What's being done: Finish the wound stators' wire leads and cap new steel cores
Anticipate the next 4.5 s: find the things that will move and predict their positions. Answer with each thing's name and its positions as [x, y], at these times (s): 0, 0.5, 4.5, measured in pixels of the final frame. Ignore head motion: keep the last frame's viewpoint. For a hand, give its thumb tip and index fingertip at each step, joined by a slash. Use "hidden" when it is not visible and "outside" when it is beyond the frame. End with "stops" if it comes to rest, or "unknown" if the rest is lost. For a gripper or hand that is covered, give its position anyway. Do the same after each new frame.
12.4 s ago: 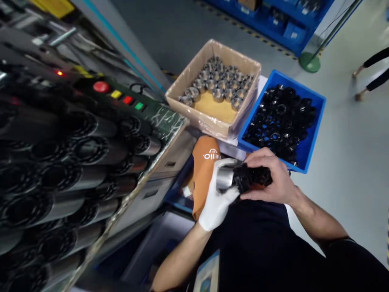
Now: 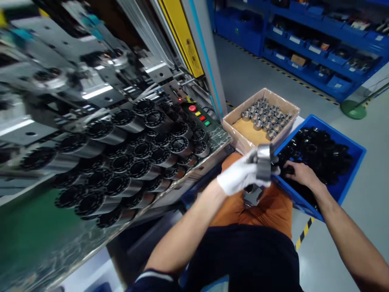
pair of steel cores: [264, 162] [236, 201] [246, 215]
handful of black plastic caps: [288, 170] [302, 166] [309, 188]
left hand: [266, 167]/[271, 151] [231, 188]/[245, 187] [239, 193]/[249, 202]
right hand: [284, 171]/[286, 166] [294, 166]/[295, 163] [301, 180]/[298, 177]

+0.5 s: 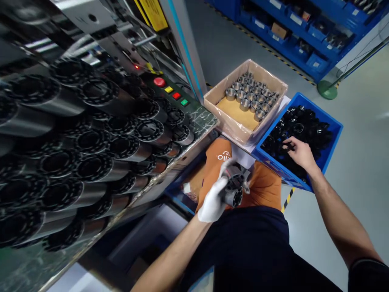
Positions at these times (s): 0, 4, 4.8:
pair of steel cores: [233, 187] [241, 198] [251, 195]
handful of black plastic caps: [290, 146] [298, 165] [279, 196]
left hand: [227, 175]/[240, 171] [232, 178]/[244, 186] [239, 175]/[252, 176]
right hand: [283, 147]/[283, 144] [291, 159]/[287, 156] [266, 196]/[275, 181]

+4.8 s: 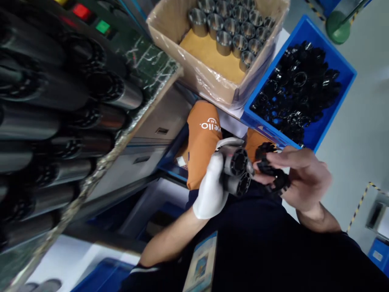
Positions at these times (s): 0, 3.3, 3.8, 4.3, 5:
pair of steel cores: [236, 170] hidden outside hidden hidden

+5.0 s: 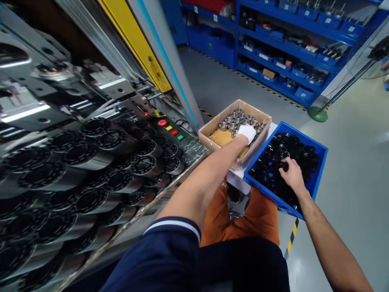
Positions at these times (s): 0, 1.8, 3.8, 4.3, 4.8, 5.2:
steel core: hidden hidden [213, 219] [212, 219] [214, 220] [226, 226]
handful of black plastic caps: hidden [240, 225] [243, 227] [238, 228] [243, 230] [248, 224]
right hand: [276, 164]/[280, 161] [234, 221]/[220, 204] [226, 227]/[224, 226] [219, 236]/[216, 212] [217, 236]/[226, 223] [222, 240]/[237, 227]

